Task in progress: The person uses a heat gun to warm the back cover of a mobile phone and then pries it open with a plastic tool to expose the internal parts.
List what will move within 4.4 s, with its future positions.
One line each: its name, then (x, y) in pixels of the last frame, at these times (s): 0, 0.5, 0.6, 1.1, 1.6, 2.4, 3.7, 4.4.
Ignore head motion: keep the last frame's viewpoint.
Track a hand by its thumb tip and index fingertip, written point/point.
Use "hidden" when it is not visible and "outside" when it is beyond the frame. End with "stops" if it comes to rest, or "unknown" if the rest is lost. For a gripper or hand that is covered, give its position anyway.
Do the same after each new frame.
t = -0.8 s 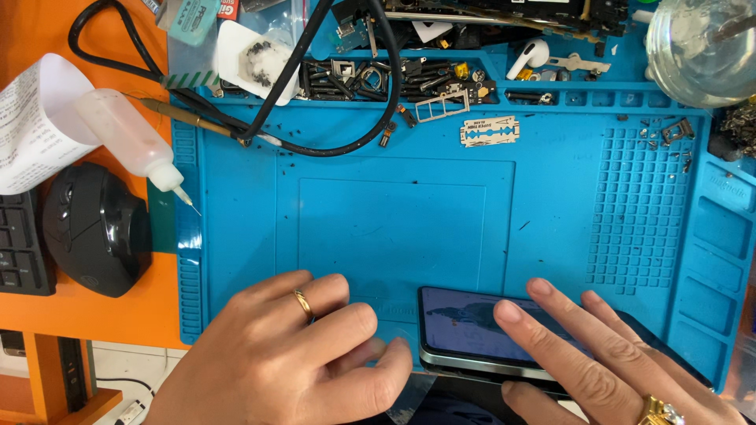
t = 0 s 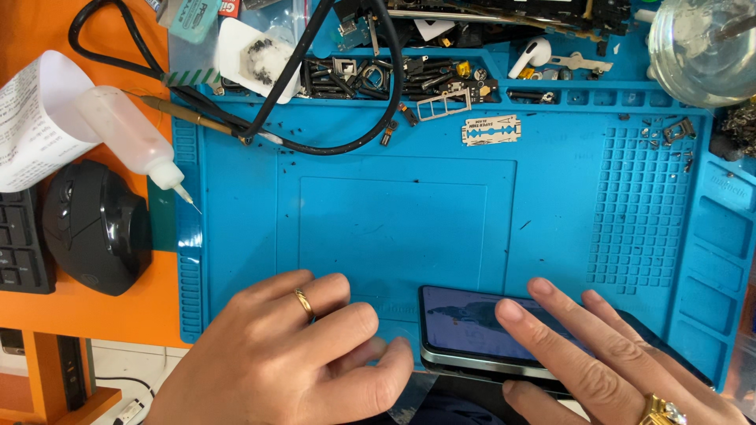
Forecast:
smartphone body with silver frame: (549, 338) (550, 338) (550, 338) (550, 338) (551, 338) (551, 337) (551, 336) (554, 319)
clear plastic pry card: (410, 396) (411, 396) (411, 397) (411, 397) (412, 397) (414, 397) (415, 397) (359, 339)
left hand: (375, 333)/(391, 361) (377, 338)/(393, 358) (370, 330)/(390, 361) (365, 328)/(386, 361) (365, 332)/(386, 362) (374, 337)/(388, 366) (373, 337)/(390, 367) (401, 349)/(322, 400)
right hand: (525, 417)/(498, 316) (524, 417)/(499, 309) (522, 416)/(500, 309) (524, 411)/(502, 309) (526, 414)/(503, 310) (528, 420)/(502, 313) (530, 413)/(493, 327) (531, 407)/(497, 358)

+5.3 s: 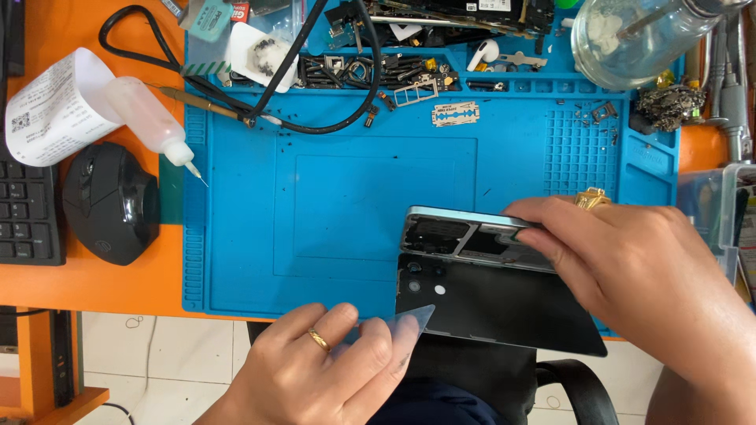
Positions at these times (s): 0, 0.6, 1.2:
smartphone body with silver frame: (502, 240) (498, 217) (501, 216)
clear plastic pry card: (399, 323) (341, 348) (262, 365)
left hand: (417, 340)/(413, 326) (352, 355)/(357, 352) (288, 374)/(296, 381)
right hand: (532, 252)/(515, 215) (550, 209)/(532, 201) (531, 225)/(546, 177)

